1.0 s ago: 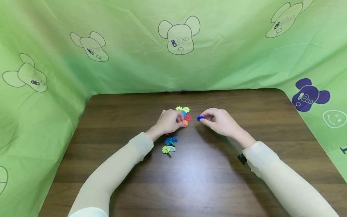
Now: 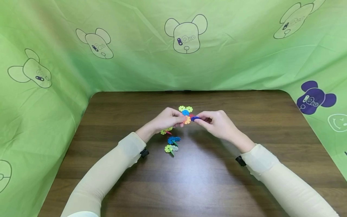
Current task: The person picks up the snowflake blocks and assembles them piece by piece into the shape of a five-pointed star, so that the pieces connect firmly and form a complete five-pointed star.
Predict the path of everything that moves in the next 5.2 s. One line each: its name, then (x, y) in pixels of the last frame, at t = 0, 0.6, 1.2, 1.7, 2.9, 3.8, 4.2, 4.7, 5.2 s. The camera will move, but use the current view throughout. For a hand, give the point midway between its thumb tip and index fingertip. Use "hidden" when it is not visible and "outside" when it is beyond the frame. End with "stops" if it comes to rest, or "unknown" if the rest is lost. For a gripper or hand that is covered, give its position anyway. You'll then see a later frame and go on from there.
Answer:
orange snowflake block: (187, 120) (187, 122) (187, 122) (185, 123) (169, 119) (185, 121) (186, 122) (184, 123) (171, 124)
dark blue snowflake block: (195, 119) (194, 120) (193, 121) (191, 121) (175, 116) (190, 117) (192, 118) (189, 119) (176, 121)
red snowflake block: (192, 116) (192, 116) (192, 116) hidden (193, 119) (194, 122) (193, 122) (191, 124) (176, 126)
left hand: (194, 122) (193, 123) (193, 124) (191, 124) (177, 119) (193, 121) (194, 122) (192, 124) (179, 125)
right hand: (204, 122) (204, 122) (202, 123) (199, 123) (203, 120) (203, 125) (201, 125) (198, 127) (199, 117)

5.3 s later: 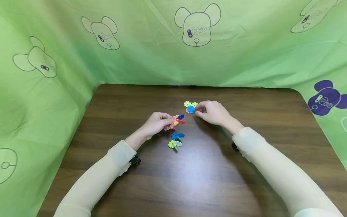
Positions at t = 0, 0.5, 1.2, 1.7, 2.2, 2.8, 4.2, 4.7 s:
orange snowflake block: (176, 121) (174, 121) (177, 122) (178, 122) (181, 124) (183, 124) (177, 128) (164, 128)
dark blue snowflake block: (181, 117) (180, 118) (182, 118) (183, 119) (187, 121) (189, 121) hidden (170, 124)
red snowflake block: (181, 122) (180, 123) (183, 123) (183, 124) (186, 126) (188, 126) hidden (171, 128)
light blue snowflake block: (191, 109) (190, 108) (191, 113) (193, 115) (194, 118) (194, 119) (186, 119) (173, 119)
left hand: (184, 122) (183, 122) (185, 122) (186, 123) (190, 125) (192, 125) (192, 120) (178, 121)
right hand: (205, 112) (199, 108) (200, 115) (203, 114) (204, 116) (204, 117) (197, 117) (191, 111)

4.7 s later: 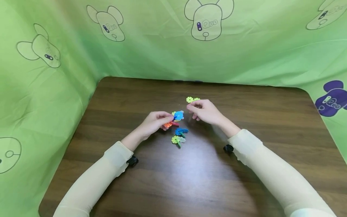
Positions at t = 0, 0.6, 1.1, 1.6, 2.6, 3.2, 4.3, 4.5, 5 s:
orange snowflake block: (168, 124) (160, 124) (166, 124) (175, 126) (177, 128) (175, 122) hidden hidden hidden
dark blue snowflake block: (174, 121) (166, 120) (172, 121) hidden hidden hidden hidden hidden hidden
light blue snowflake block: (178, 116) (170, 116) (177, 116) (187, 118) (188, 121) (187, 123) (179, 117) (175, 115) (173, 112)
lime and white snowflake unit: hidden hidden (184, 105) (192, 105) (194, 110) (194, 113) (184, 106) (177, 104) (175, 101)
left hand: (183, 118) (174, 118) (182, 118) (191, 120) (197, 123) (196, 126) (189, 120) (185, 117) (183, 114)
right hand: (196, 108) (185, 113) (195, 106) (204, 107) (205, 113) (205, 113) (208, 100) (206, 104) (205, 107)

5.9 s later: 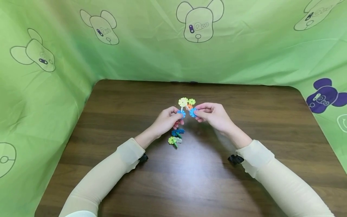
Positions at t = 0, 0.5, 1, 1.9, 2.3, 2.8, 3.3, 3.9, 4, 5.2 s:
orange snowflake block: hidden hidden hidden (173, 131) (175, 134) (159, 131) (139, 132) (140, 132) (143, 131) (170, 130)
dark blue snowflake block: hidden hidden hidden (178, 126) (180, 129) (163, 125) (142, 125) (144, 125) (146, 125) (173, 124)
red snowflake block: hidden hidden hidden (181, 130) (182, 133) (166, 129) (146, 129) (147, 129) (150, 129) (177, 127)
light blue snowflake block: (182, 114) (183, 115) (182, 115) (182, 121) (183, 124) (167, 120) (146, 120) (148, 120) (150, 120) (176, 118)
light blue snowflake block: (193, 113) (193, 114) (192, 114) (191, 117) (190, 118) (175, 114) (154, 114) (155, 114) (157, 114) (183, 113)
lime and white snowflake unit: (183, 102) (184, 103) (184, 104) (181, 108) (181, 111) (164, 108) (143, 109) (145, 109) (148, 109) (172, 107)
lime, pink and yellow snowflake unit: (170, 123) (170, 123) (170, 123) (170, 123) (170, 123) (170, 123) (170, 123) (169, 120) (171, 113) (195, 107)
left hand: (191, 116) (192, 117) (193, 118) (189, 113) (189, 116) (172, 113) (152, 112) (153, 112) (156, 112) (181, 112)
right hand: (203, 111) (203, 113) (203, 113) (201, 115) (201, 116) (193, 110) (183, 118) (181, 118) (183, 114) (205, 110)

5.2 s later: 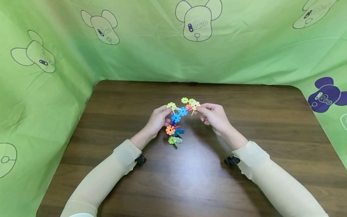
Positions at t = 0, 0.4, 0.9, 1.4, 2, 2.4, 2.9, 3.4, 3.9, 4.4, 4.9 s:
orange snowflake block: (170, 130) (168, 129) (168, 130) (168, 132) (158, 128) (155, 128) (156, 127) (165, 127) (175, 130) (178, 134) (187, 139)
dark blue snowflake block: (173, 124) hidden hidden hidden (161, 121) (157, 122) (159, 121) (167, 121) (176, 125) (179, 128) (185, 133)
red snowflake block: (177, 127) hidden hidden hidden hidden hidden hidden hidden (181, 128) (183, 129) (191, 132)
light blue snowflake block: (176, 118) (176, 120) (175, 121) (175, 123) (165, 118) (161, 118) (162, 117) (171, 116) (177, 120) (179, 122) (183, 126)
light blue snowflake block: (183, 112) (184, 112) (183, 112) (183, 114) (171, 109) (167, 108) (169, 108) (177, 108) (182, 109) (183, 111) (183, 115)
lime and white snowflake unit: (172, 107) (173, 105) (172, 106) (172, 107) (159, 103) (155, 104) (157, 103) (165, 103) (168, 109) (169, 111) (172, 122)
lime, pink and yellow snowflake unit: (195, 106) (196, 108) (196, 110) (196, 111) (184, 105) (180, 105) (181, 104) (190, 103) (192, 101) (191, 101) (186, 102)
orange snowflake block: (188, 107) (188, 107) (188, 107) (188, 107) (188, 107) (188, 107) (190, 110) (190, 118) (191, 115) stops
left hand: (181, 112) (187, 112) (192, 116) (192, 118) (181, 112) (176, 112) (178, 111) (186, 111) (191, 114) (192, 112) (191, 110)
right hand: (205, 110) (206, 111) (205, 113) (205, 116) (202, 108) (198, 107) (200, 110) (200, 119) (200, 115) stops

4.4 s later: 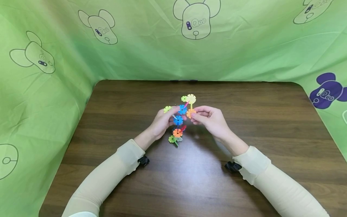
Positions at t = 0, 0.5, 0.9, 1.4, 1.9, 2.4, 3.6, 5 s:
orange snowflake block: (178, 133) (187, 138) (190, 141) (193, 144) (184, 143) (163, 141) (157, 139) (184, 136)
dark blue snowflake block: (178, 127) (184, 132) (187, 135) (189, 139) (180, 137) (158, 136) (152, 134) (179, 131)
red snowflake block: (183, 128) (190, 131) (193, 133) (194, 137) (185, 136) (162, 134) (157, 132) (183, 128)
light blue snowflake block: (178, 121) (182, 125) (183, 130) (184, 133) (175, 132) (153, 130) (148, 130) (174, 126)
light blue snowflake block: (182, 110) (182, 114) (180, 119) (181, 122) (172, 122) (150, 121) (145, 123) (170, 119)
lime and white snowflake unit: (168, 110) (171, 121) (171, 127) (172, 131) (163, 132) (141, 131) (137, 131) (163, 128)
lime, pink and yellow snowflake unit: (191, 99) (186, 101) (181, 106) (182, 109) (172, 109) (150, 109) (144, 109) (167, 104)
orange snowflake block: (191, 113) (191, 114) (190, 116) (190, 118) (180, 118) (158, 116) (152, 115) (177, 111)
blue and green snowflake unit: (176, 131) (176, 131) (176, 131) (176, 131) (176, 131) (176, 131) (177, 132) (192, 109)
left hand: (192, 111) (190, 109) (189, 108) (189, 112) (183, 112) (162, 110) (160, 115) (185, 110)
right hand: (200, 114) (201, 114) (201, 115) (201, 117) (192, 116) (190, 123) (187, 129) (201, 112)

